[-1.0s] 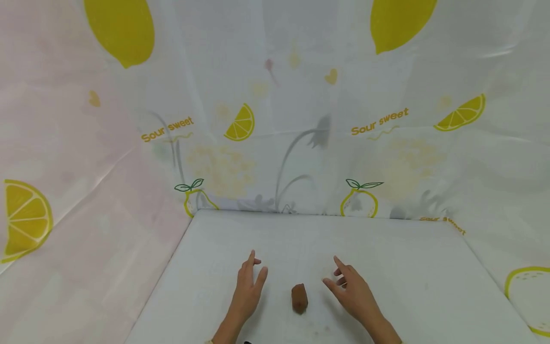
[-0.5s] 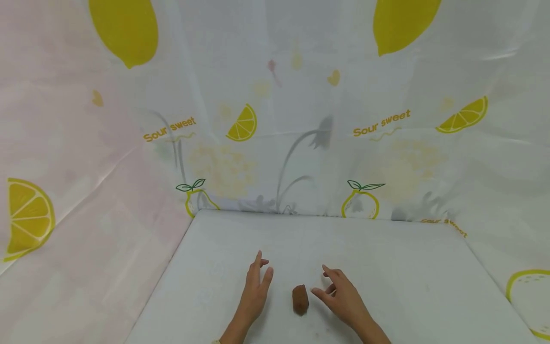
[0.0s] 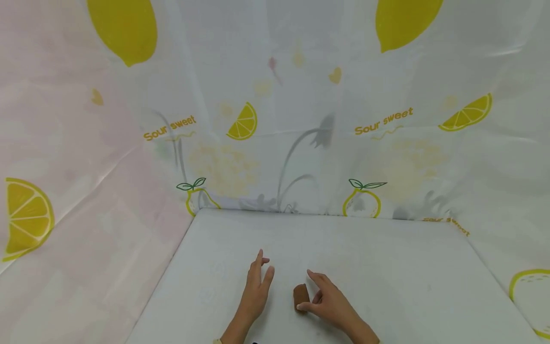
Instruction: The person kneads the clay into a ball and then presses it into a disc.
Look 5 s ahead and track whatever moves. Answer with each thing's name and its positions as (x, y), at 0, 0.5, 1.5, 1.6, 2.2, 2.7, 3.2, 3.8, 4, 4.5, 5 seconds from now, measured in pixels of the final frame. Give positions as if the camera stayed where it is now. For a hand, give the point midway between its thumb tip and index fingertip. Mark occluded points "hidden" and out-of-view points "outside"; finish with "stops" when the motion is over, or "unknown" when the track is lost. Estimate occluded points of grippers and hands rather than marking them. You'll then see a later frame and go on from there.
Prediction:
brown clay lump: (301, 297) (301, 298) (298, 289) (297, 288) (296, 285) (296, 285) (298, 286) (297, 287) (296, 286) (305, 285) (307, 283)
left hand: (262, 259) (261, 259) (271, 255) (273, 255) (282, 253) (283, 252) (284, 251) (283, 247) (281, 246) (297, 254) (290, 251)
right hand: (298, 290) (293, 297) (292, 287) (292, 285) (290, 283) (289, 278) (296, 268) (295, 266) (295, 268) (309, 250) (310, 249)

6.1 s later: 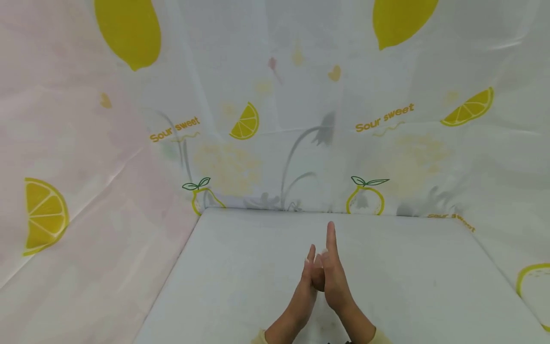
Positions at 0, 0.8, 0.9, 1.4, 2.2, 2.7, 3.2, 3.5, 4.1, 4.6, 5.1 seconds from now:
brown clay lump: (318, 278) (306, 278) (305, 279) (317, 277) (306, 279) (314, 283) (309, 280) (302, 280) (307, 280) (311, 278) (301, 277)
left hand: (306, 251) (286, 237) (286, 238) (304, 248) (290, 237) (304, 252) (293, 244) (282, 233) (296, 245) (293, 244) (287, 237)
right hand: (323, 239) (306, 259) (305, 260) (322, 236) (302, 265) (316, 240) (310, 250) (302, 264) (311, 245) (315, 244) (299, 262)

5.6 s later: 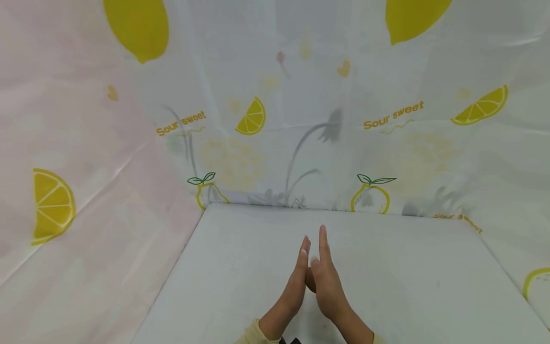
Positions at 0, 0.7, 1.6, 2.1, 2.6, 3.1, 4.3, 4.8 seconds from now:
right hand: (315, 241) (313, 249) (315, 240) (316, 241) (305, 256) (323, 235) (315, 241) (318, 238)

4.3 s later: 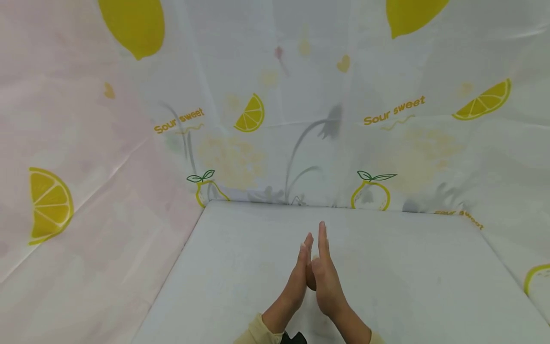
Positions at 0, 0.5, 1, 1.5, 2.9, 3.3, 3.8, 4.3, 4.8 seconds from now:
brown clay lump: (311, 277) (315, 274) (308, 277) (320, 275) (318, 275) (308, 275) (324, 275) (310, 280) (325, 277)
left hand: (303, 239) (300, 237) (296, 233) (307, 242) (304, 236) (293, 229) (309, 240) (300, 232) (310, 242)
right hand: (315, 239) (318, 236) (312, 246) (325, 230) (328, 235) (316, 246) (336, 228) (317, 248) (336, 226)

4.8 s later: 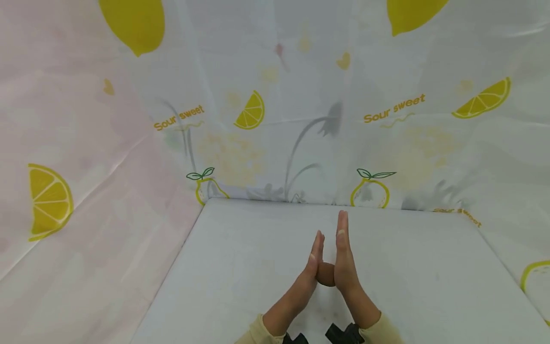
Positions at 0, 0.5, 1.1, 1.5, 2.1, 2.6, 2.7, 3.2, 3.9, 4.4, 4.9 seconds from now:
brown clay lump: (326, 274) (311, 275) (321, 274) (322, 272) (310, 274) (322, 273) (325, 271) (318, 274) (317, 272) (327, 270) (312, 276)
left hand: (310, 240) (300, 228) (309, 236) (308, 237) (294, 225) (311, 236) (313, 238) (305, 233) (304, 231) (312, 235) (297, 227)
right hand: (337, 224) (318, 243) (333, 226) (330, 226) (314, 241) (334, 224) (337, 221) (324, 237) (328, 234) (336, 222) (316, 243)

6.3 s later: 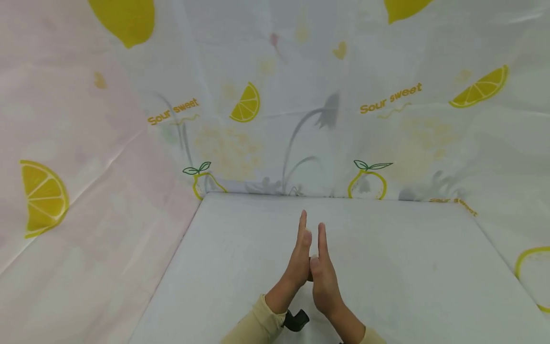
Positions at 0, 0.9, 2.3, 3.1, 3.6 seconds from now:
brown clay lump: (310, 269) (322, 265) (321, 267) (314, 271) (323, 268)
left hand: (303, 221) (310, 231) (308, 233) (305, 225) (310, 234)
right hand: (315, 241) (328, 223) (329, 220) (323, 233) (335, 218)

